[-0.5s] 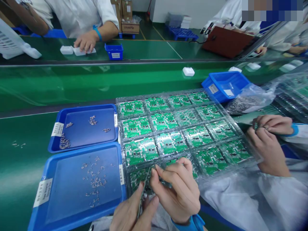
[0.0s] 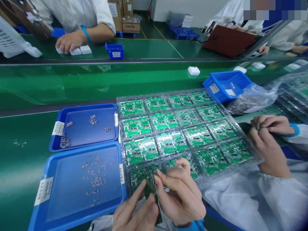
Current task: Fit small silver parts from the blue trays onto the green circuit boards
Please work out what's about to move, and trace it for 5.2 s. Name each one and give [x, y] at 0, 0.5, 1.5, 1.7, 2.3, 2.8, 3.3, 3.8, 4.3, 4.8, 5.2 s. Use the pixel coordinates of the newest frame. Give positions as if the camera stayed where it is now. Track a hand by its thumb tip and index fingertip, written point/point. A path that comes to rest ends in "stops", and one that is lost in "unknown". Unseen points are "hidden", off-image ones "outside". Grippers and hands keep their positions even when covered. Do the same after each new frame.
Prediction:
green circuit board: [153, 194] [144, 179] [139, 174] [139, 175] [143, 181] [149, 185] [150, 187] [149, 186] [61, 198] [68, 198] [82, 186]
left hand: [147, 202]/[154, 193] [135, 190]/[141, 182] [133, 183]/[138, 183] [133, 184]/[136, 177] [139, 185]/[139, 175] [143, 192]/[150, 182] [140, 201]/[154, 195] [142, 201]/[152, 193] [85, 187]/[72, 194] [87, 187]/[74, 186] [98, 183]/[35, 197]
right hand: [160, 171]/[158, 179] [160, 171]/[159, 180] [145, 186]/[144, 186] [150, 182]/[148, 184] [154, 166]/[153, 171] [155, 167]/[154, 172] [156, 169]/[155, 175] [154, 171]/[152, 174] [115, 167]/[113, 168] [112, 162]/[112, 164] [105, 166]/[110, 167]

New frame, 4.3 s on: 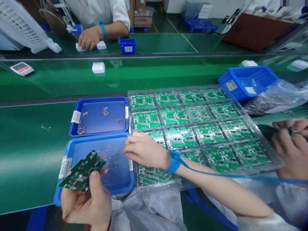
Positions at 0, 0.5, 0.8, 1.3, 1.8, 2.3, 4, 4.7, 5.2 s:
green circuit board: [83, 172] [89, 173] [99, 165] [149, 170] [148, 170] [153, 167] [161, 181] [194, 181] [230, 163]
small silver part: hidden hidden [117, 153] [161, 158] [157, 154] hidden hidden hidden hidden
left hand: [101, 166]/[91, 170] [104, 166]/[93, 164] [112, 165]/[64, 167] [147, 176]/[144, 171] [150, 176]/[144, 173] [149, 179]/[150, 182] [156, 189]/[161, 191] [169, 206]/[186, 201] unknown
right hand: [125, 154]/[124, 155] [122, 151]/[123, 153] [118, 151]/[122, 153] [162, 154]/[162, 159] [161, 154]/[161, 159] [167, 185]/[155, 184] [169, 161]/[168, 169] [204, 170]/[207, 180] [247, 158]/[247, 164]

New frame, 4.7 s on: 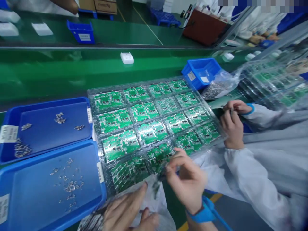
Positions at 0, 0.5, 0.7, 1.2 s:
green circuit board: [160, 176] [191, 148] [190, 131] [173, 92]
right hand: [169, 163]/[171, 172] [202, 141]/[202, 145] [204, 122]/[202, 125] [182, 84]/[183, 87]

